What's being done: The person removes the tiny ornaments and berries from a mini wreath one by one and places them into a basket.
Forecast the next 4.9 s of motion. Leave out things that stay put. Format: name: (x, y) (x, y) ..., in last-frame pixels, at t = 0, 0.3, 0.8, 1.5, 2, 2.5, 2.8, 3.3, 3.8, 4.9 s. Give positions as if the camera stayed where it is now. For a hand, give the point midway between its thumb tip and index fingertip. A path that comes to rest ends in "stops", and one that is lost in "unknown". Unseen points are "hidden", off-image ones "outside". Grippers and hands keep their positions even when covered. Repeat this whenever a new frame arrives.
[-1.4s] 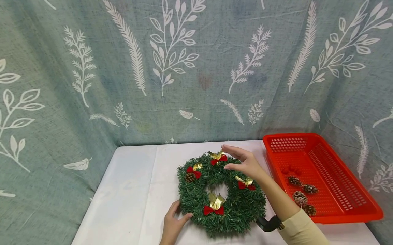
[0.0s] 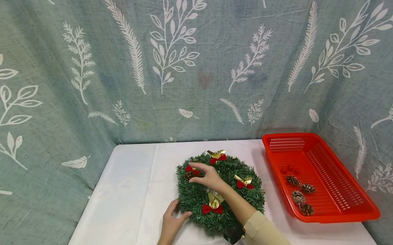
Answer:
small brown pine cone: (189, 176) (189, 176) (189, 176) (191, 177) (191, 176) (191, 176) (191, 176) (196, 177) (202, 174) (212, 174)
right hand: (182, 172) (180, 175) (180, 174) (180, 176) (181, 176) (181, 175) (181, 175) (187, 175) (194, 172) (202, 173)

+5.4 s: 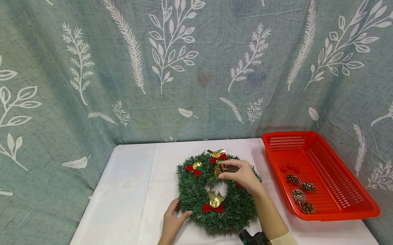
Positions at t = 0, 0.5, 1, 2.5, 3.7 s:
small brown pine cone: (221, 170) (232, 169) (243, 169) (286, 168) (316, 182)
right hand: (211, 169) (222, 167) (234, 167) (277, 166) (305, 180)

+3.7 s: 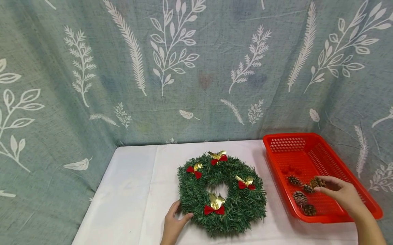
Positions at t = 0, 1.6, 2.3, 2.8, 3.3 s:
small brown pine cone: (317, 184) hidden (317, 199) stops

